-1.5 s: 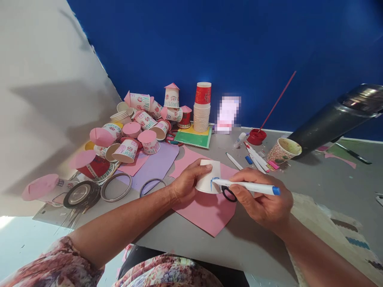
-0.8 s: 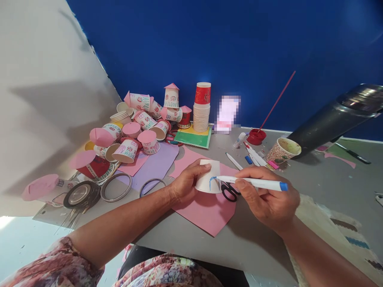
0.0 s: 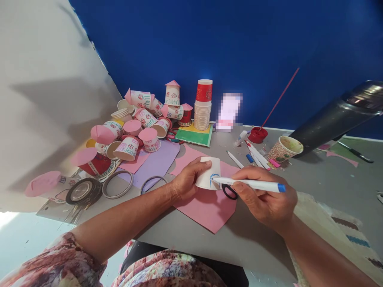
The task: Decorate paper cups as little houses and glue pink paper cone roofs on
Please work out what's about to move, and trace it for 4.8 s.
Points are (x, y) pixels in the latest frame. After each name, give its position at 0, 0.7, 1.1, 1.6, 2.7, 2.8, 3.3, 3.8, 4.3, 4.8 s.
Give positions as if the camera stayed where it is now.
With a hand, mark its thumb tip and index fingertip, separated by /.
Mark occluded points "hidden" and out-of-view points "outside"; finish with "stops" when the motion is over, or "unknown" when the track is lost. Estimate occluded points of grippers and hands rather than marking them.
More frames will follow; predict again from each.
right hand: (235, 181)/(232, 182) (232, 184)/(228, 187) (230, 185)/(228, 189) (235, 179)/(233, 181) (235, 181)/(234, 186) (235, 181)/(234, 187) (239, 179)/(236, 183) (240, 178)/(238, 182) (241, 178)/(238, 184) (238, 183)/(234, 187)

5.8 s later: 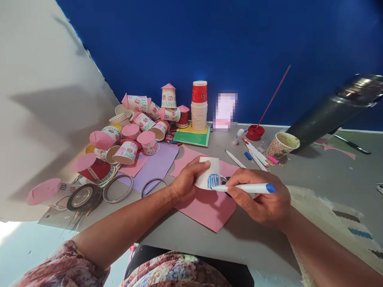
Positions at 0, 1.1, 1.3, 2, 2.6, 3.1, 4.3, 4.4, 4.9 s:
white paper cup with blue drawings: (208, 174) (208, 173) (208, 173) (209, 171) (203, 163) (203, 167) stops
white marker with blue end: (244, 188) (247, 184) (247, 181) (259, 167) (252, 163) (242, 179) (237, 183) (238, 182) (239, 180)
left hand: (211, 162)/(211, 163) (211, 162)/(211, 164) (211, 162)/(211, 164) (208, 161)/(212, 160) (199, 151)/(202, 154) (206, 154)/(209, 157) stops
right hand: (231, 183)/(228, 189) (234, 180)/(231, 185) (234, 180)/(231, 184) (249, 163)/(243, 167) (242, 159)/(239, 167) (228, 177)/(227, 175) (225, 181)/(222, 179) (226, 179)/(223, 178) (227, 178)/(225, 177)

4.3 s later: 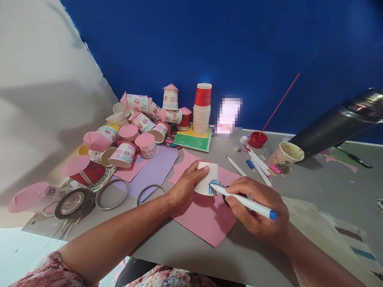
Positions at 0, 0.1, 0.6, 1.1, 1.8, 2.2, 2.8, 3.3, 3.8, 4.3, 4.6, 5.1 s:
white marker with blue end: (244, 200) (244, 200) (246, 198) (249, 197) (262, 187) (257, 191) (254, 198) (248, 199) (249, 200) (249, 203) (248, 202) (251, 198)
left hand: (211, 166)/(212, 166) (211, 166)/(212, 166) (211, 167)/(212, 167) (212, 167)/(213, 167) (204, 162)/(211, 167) (206, 165)/(210, 167) (215, 170)/(213, 171) (216, 171)/(214, 171) (216, 171)/(214, 172) (217, 171)/(212, 172) (216, 171)/(212, 172) (212, 168)/(211, 171)
right hand: (230, 196)/(227, 195) (230, 195)/(228, 194) (232, 193)/(230, 193) (235, 191)/(234, 190) (246, 180)/(244, 186) (241, 184)/(240, 189) (236, 193)/(235, 193) (234, 194)/(232, 196) (234, 195)/(232, 196) (232, 198)/(232, 201) (232, 197)/(232, 200) (235, 194)/(234, 196)

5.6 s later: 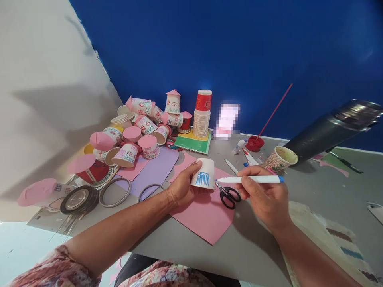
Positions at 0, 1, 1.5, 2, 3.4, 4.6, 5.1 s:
white paper cup with blue drawings: (203, 173) (211, 173) (215, 172) (206, 160) (196, 159) (204, 172) (207, 176)
white marker with blue end: (251, 179) (254, 170) (232, 169) (239, 161) (226, 170) (243, 175) (241, 176)
left hand: (201, 162)/(208, 165) (213, 180)/(218, 167) (215, 183)/(217, 156) (202, 175)/(206, 148) (189, 169)/(194, 147) (198, 182)/(205, 158) (200, 185)/(212, 163)
right hand: (242, 175)/(238, 178) (242, 168)/(237, 161) (218, 189)/(223, 159) (226, 182)/(228, 155) (223, 178)/(219, 167) (235, 177)/(230, 169) (233, 175)/(228, 172)

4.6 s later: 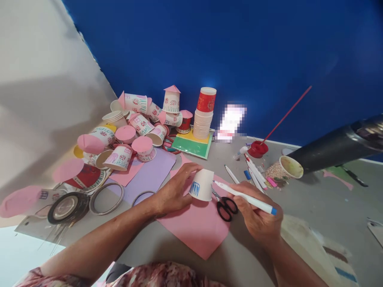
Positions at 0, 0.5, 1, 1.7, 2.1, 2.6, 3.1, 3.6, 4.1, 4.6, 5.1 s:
white paper cup with blue drawings: (202, 185) (205, 190) stops
left hand: (195, 194)/(204, 170) (197, 198)/(211, 176) (198, 199)/(212, 178) (197, 199)/(212, 179) (196, 199)/(212, 178) (194, 200)/(211, 177) (196, 201)/(213, 180) (195, 200)/(211, 178) (198, 201)/(212, 178) (201, 202)/(211, 176) (196, 200)/(209, 174)
right hand: (236, 197)/(231, 189) (234, 195)/(229, 193) (232, 195)/(227, 192) (232, 195)/(227, 193) (231, 198)/(226, 195) (231, 198)/(227, 196) (232, 196)/(228, 193) (231, 199)/(226, 197) (234, 197)/(229, 195) stops

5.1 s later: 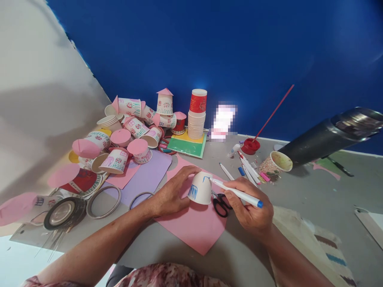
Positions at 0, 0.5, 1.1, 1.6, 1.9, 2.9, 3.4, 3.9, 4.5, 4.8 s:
white marker with blue end: (236, 191) (238, 191) (236, 195) (234, 198) (232, 198) (236, 197) (239, 194) (239, 195) (238, 197) (241, 195)
right hand: (228, 190)/(223, 188) (229, 190)/(224, 187) (229, 193)/(223, 191) (225, 197)/(221, 194) (223, 197)/(219, 194) (227, 195)/(222, 192) (230, 191)/(225, 190) (230, 192)/(226, 190) (228, 194)/(224, 193) (232, 193)/(227, 190)

